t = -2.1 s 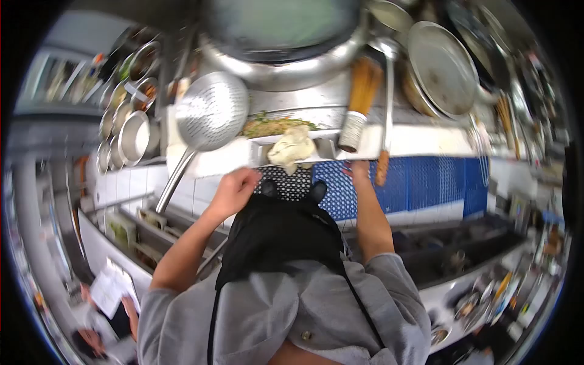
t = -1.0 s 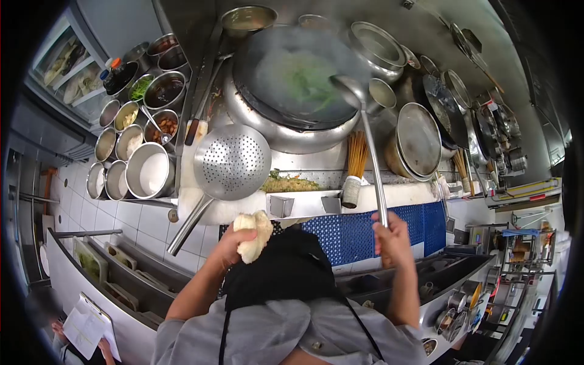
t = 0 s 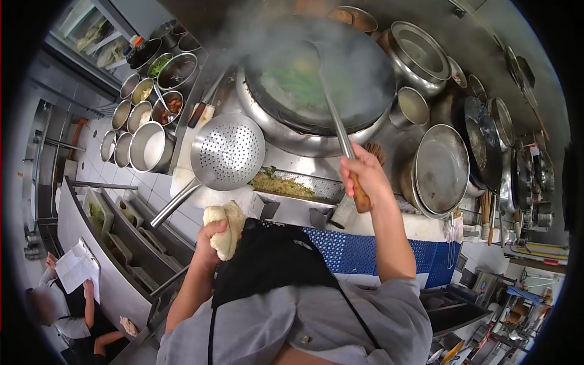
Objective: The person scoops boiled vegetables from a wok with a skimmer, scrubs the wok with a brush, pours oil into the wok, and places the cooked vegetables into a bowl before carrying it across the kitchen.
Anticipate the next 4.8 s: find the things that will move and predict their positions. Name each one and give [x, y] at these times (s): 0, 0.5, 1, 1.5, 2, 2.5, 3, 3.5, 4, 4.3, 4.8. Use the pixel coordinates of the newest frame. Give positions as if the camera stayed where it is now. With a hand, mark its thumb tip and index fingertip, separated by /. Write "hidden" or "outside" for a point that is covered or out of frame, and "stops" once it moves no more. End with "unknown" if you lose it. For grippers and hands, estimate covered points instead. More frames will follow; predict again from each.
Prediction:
cream-colored cloth: [225, 229] [251, 208] [296, 129] [294, 125] [305, 141] [302, 209] [289, 229] [279, 232] [274, 231] [270, 230] [261, 231]
steel ladle with wooden grip: [334, 114] [337, 125] [378, 109] [376, 153] [386, 174] [404, 184] [406, 194] [406, 196] [402, 181] [399, 176] [371, 174]
large black wok: [319, 73] [319, 73] [319, 73] [318, 70] [320, 77] [338, 106] [336, 125] [337, 126] [336, 120] [338, 121] [337, 111]
green okra pods: [306, 78] [311, 74] [314, 78] [316, 80] [306, 74] [309, 120] [292, 143] [276, 131] [265, 136] [262, 134] [243, 142]
left hand: [222, 222]/[235, 218] [252, 205]/[262, 194] [295, 106]/[300, 121] [292, 111]/[296, 111] [300, 125]/[304, 126] [303, 193]/[304, 191] [292, 213]/[292, 213] [282, 216]/[283, 218] [277, 217]/[280, 218] [273, 217]/[276, 218] [264, 219]/[271, 221]
right hand: [342, 158]/[337, 143] [348, 187]/[356, 162] [383, 172]/[391, 147] [356, 234]/[372, 209] [355, 254]/[373, 229] [359, 269]/[380, 244] [354, 286]/[377, 262] [350, 291]/[373, 266] [341, 294]/[367, 267] [337, 294]/[364, 266] [306, 300]/[337, 269]

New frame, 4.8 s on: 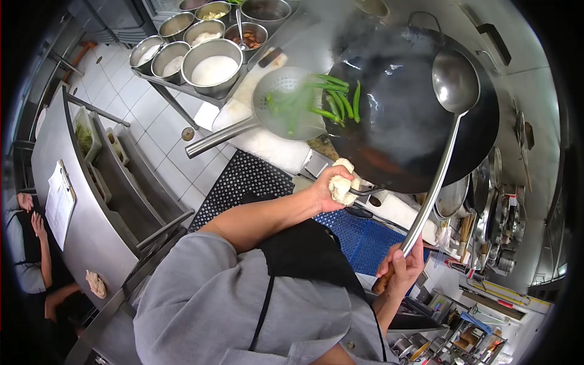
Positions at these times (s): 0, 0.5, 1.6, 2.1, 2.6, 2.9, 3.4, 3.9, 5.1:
cream-colored cloth: [342, 184] [338, 185] [374, 107] [291, 128] [243, 166] [275, 191] [372, 101] [411, 116] [405, 115]
steel ladle with wooden grip: [446, 160] [432, 142] [491, 136] [476, 111] [470, 107] [432, 116] [465, 117] [476, 131] [480, 116]
perforated steel skimmer: [290, 103] [290, 103] [290, 103] [293, 105] [293, 106] [303, 102] [385, 53] [423, 65] [417, 73]
large black wok: [411, 109] [412, 99] [392, 71] stops
green okra pods: [318, 100] [295, 103] [295, 103] [295, 105] [293, 107] [302, 103] [385, 58] [421, 66] [414, 70]
left hand: [348, 173]/[354, 177] [347, 173]/[363, 182] [379, 97]/[378, 99] [303, 133]/[292, 122] [254, 158]/[250, 154] [282, 189]/[279, 177] [383, 93]/[373, 95] [424, 115]/[414, 112] [414, 107]/[406, 105]
right hand: [400, 248]/[415, 225] [377, 242]/[402, 220] [479, 156]/[478, 152] [476, 117]/[475, 117] [487, 122]/[474, 106] [452, 140]/[433, 127] [475, 153]/[463, 138] [455, 182]/[464, 162] [470, 133]/[470, 127]

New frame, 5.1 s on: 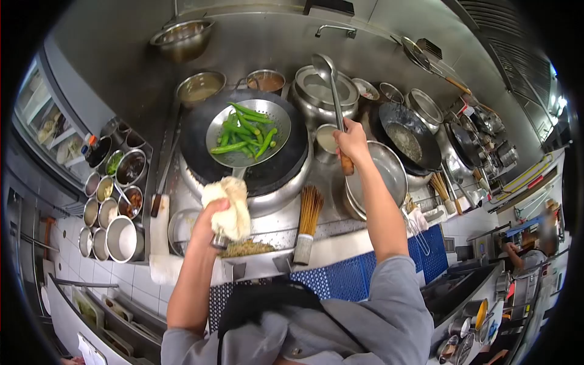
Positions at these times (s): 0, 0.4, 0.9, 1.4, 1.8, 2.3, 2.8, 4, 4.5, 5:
cream-colored cloth: [229, 206] [223, 193] [247, 171] [245, 200] [240, 214] [246, 221] [238, 210] [159, 294] [224, 222] [237, 192]
steel ladle with wooden grip: [336, 105] [340, 97] [303, 145] [298, 163] [296, 163] [293, 167] [289, 180] [331, 224] stops
perforated steel skimmer: [248, 133] [247, 101] [257, 134] [254, 123] [249, 137] [249, 133] [253, 139] [186, 229] stops
green okra pods: [245, 132] [240, 101] [254, 134] [250, 112] [249, 135] [243, 133] [245, 139] [186, 230] stops
bamboo wok brush: [308, 224] [308, 224] [308, 224] [308, 224] [308, 224] [308, 224] [308, 224] [308, 224] [309, 221] [323, 243]
left hand: [223, 199]/[232, 191] [222, 186]/[231, 173] [248, 159]/[253, 164] [249, 198]/[252, 189] [241, 206]/[244, 195] [246, 214]/[250, 203] [234, 204]/[241, 196] [162, 295]/[158, 275] [212, 203]/[227, 205] [231, 178]/[236, 181]
right hand: [336, 133]/[337, 125] [344, 100]/[344, 100] [318, 158]/[306, 158] [297, 214]/[307, 186] [299, 231]/[311, 201] [301, 231]/[311, 201] [299, 236]/[307, 209] [342, 272]/[349, 267] [298, 249]/[314, 238] [325, 279]/[329, 257]

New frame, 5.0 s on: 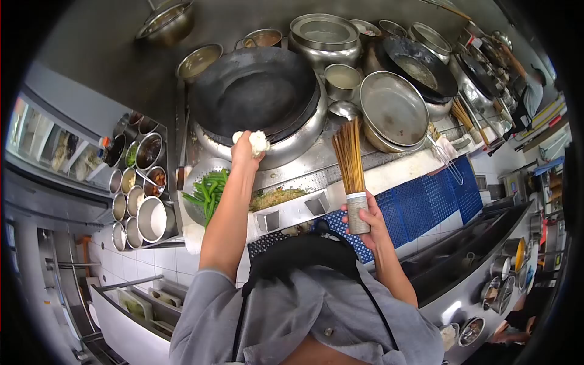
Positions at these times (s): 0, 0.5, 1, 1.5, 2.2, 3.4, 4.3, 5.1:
cream-colored cloth: [255, 141] [225, 147] [234, 139] [231, 187] [257, 140] [261, 143] [290, 206] [346, 243]
large black wok: [254, 94] [250, 94] [256, 76] [238, 86] [249, 97] [251, 97] [260, 94] [260, 94]
bamboo wok brush: [352, 175] [281, 117] [272, 117] [276, 138] [305, 90] [287, 58] [286, 100] [351, 163]
left hand: [247, 129]/[253, 131] [224, 134]/[226, 137] [237, 122]/[233, 124] [245, 182]/[228, 171] [252, 133]/[254, 133] [257, 135]/[256, 137] [299, 208]/[292, 196] [343, 254]/[362, 239]
right hand: [359, 210]/[360, 188] [297, 163]/[301, 129] [277, 157]/[281, 129] [278, 190]/[280, 154] [333, 131]/[335, 103] [294, 69]/[299, 57] [307, 105]/[300, 94] [345, 195]/[356, 184]

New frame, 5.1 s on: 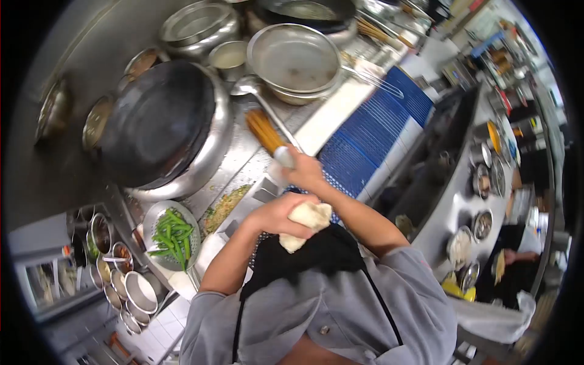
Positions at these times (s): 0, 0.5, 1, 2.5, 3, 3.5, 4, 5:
cream-colored cloth: [306, 224] [327, 184] [334, 157] [339, 82] [333, 81] [372, 74] [370, 104] [378, 172]
bamboo wok brush: [271, 139] [271, 133] [281, 121] stops
bamboo wok brush: [379, 33] [379, 33] [379, 33] [379, 33] [376, 31] [392, 7] [317, 6] outside
left hand: [308, 237]/[320, 211] [334, 188]/[336, 176] [342, 159]/[338, 154] [331, 76]/[327, 77] [325, 73]/[320, 75] [372, 68]/[358, 70] [371, 99]/[355, 102] [370, 169]/[369, 172]
right hand: [285, 171]/[290, 154] [288, 201]/[283, 189] [374, 179]/[375, 178] [391, 36]/[387, 34] [392, 41]/[389, 34] [406, 16]/[395, 10] [339, 5]/[329, 2] outside

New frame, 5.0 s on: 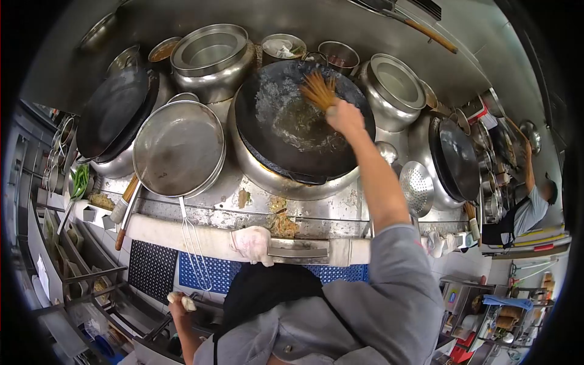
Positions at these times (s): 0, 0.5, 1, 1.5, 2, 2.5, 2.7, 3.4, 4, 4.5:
cream-colored cloth: [183, 302] [171, 293] [180, 306] [264, 279] [282, 278] [301, 277] [308, 277] [149, 280] [304, 186] [260, 181]
bamboo wok brush: [324, 98] [284, 87] [278, 97] [292, 125] [335, 101] [347, 101] [284, 87] [299, 153] [308, 110] [396, 215]
left hand: [179, 293]/[180, 293] [166, 285]/[167, 283] [177, 298]/[178, 297] [271, 281]/[266, 275] [341, 265]/[341, 258] [331, 272]/[331, 269] [311, 282]/[310, 273] [148, 286]/[148, 260] [299, 165]/[309, 175] [261, 166]/[263, 166]
right hand: [333, 115]/[337, 108] [292, 105]/[296, 97] [288, 115]/[294, 104] [305, 140]/[305, 131] [348, 117]/[349, 109] [357, 122]/[359, 113] [291, 107]/[297, 97] [320, 171]/[320, 158] [327, 124]/[326, 113] [397, 243]/[405, 231]

